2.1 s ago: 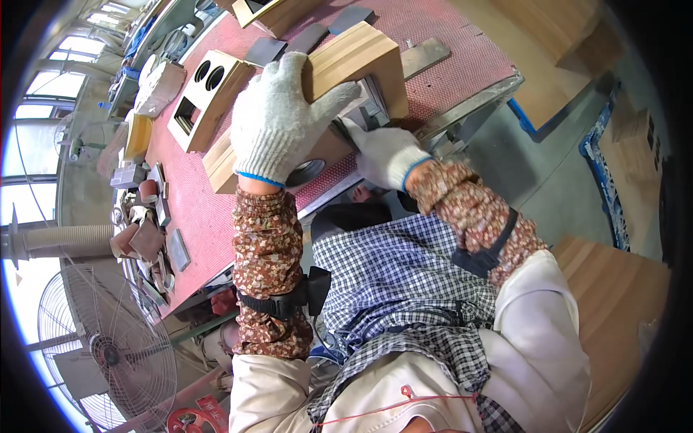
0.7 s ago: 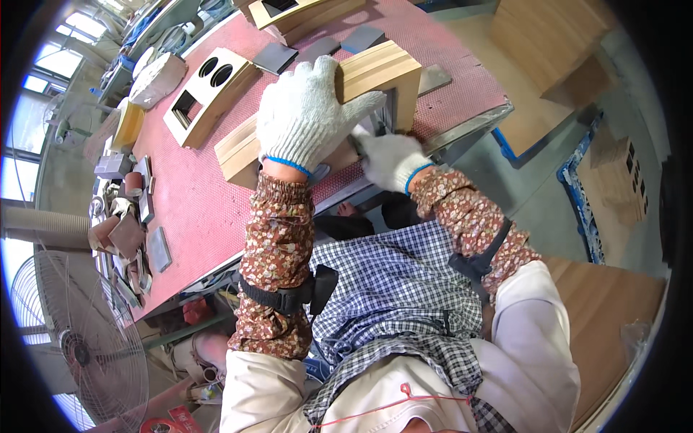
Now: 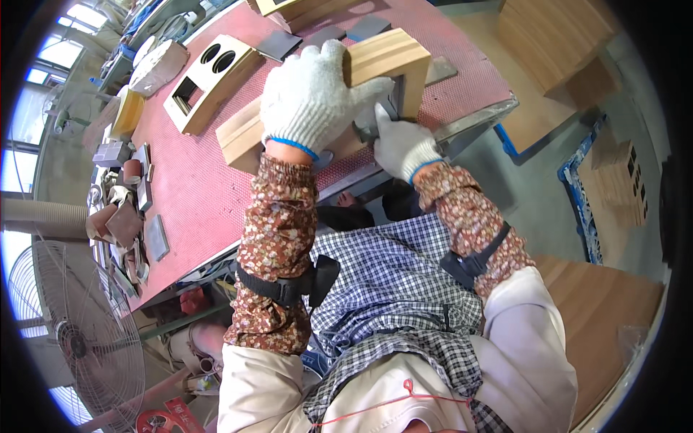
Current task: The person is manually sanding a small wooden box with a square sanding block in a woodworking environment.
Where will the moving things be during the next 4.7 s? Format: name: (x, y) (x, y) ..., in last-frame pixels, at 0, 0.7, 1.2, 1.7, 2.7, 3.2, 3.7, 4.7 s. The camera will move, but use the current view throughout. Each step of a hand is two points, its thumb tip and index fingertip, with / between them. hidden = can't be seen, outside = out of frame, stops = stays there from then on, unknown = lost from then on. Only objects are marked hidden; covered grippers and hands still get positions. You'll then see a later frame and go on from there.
square gray sanding block: (368, 124) (365, 138) (358, 128) (358, 138) (364, 145) (350, 134) (364, 123) (373, 132)
left hand: (384, 90)/(339, 56) (382, 89)/(337, 63) (379, 87)/(330, 62) (380, 89)/(331, 62) (375, 89)/(328, 63) (376, 90)/(326, 64) (383, 85)/(335, 60) (381, 90)/(334, 62)
right hand: (384, 144)/(384, 109) (363, 149)/(356, 121) (359, 150)/(354, 147) (362, 157)/(351, 133) (363, 164)/(357, 160) (358, 152)/(348, 123) (381, 140)/(378, 103) (380, 156)/(384, 125)

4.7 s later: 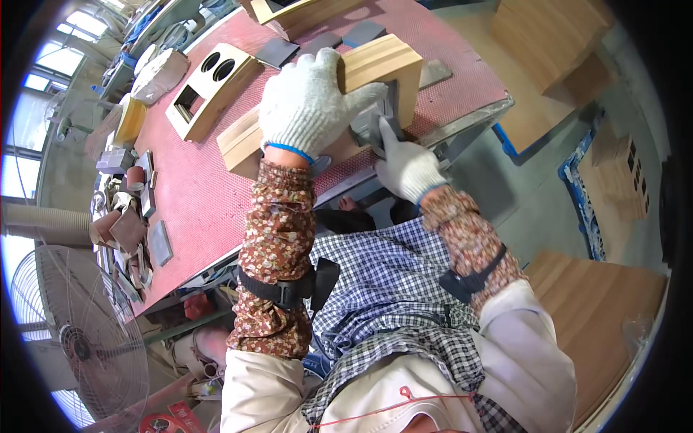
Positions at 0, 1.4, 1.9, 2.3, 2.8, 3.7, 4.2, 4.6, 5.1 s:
wooden box with one rectangular and two round cutouts: (328, 105) (327, 108) (329, 106) (321, 112) (336, 113) (223, 62) (214, 95) (227, 88) (247, 90)
square gray sanding block: (375, 133) (380, 136) (438, 160) (433, 88) (459, 99) (455, 111) (455, 111) hidden hidden
left hand: (381, 91)/(334, 64) (377, 93)/(331, 70) (390, 84)/(343, 59) (383, 88)/(337, 70) (392, 86)/(345, 66) (175, 66)/(183, 70) (194, 124)/(224, 125) (202, 107)/(238, 110) (188, 130)/(224, 137)
right hand: (382, 157)/(385, 126) (381, 159)/(382, 122) (446, 178)/(437, 145) (429, 111)/(433, 71) (447, 90)/(455, 63) (341, 141)/(358, 124) (259, 49)/(267, 56) (283, 35)/(283, 45) (288, 43)/(299, 46)

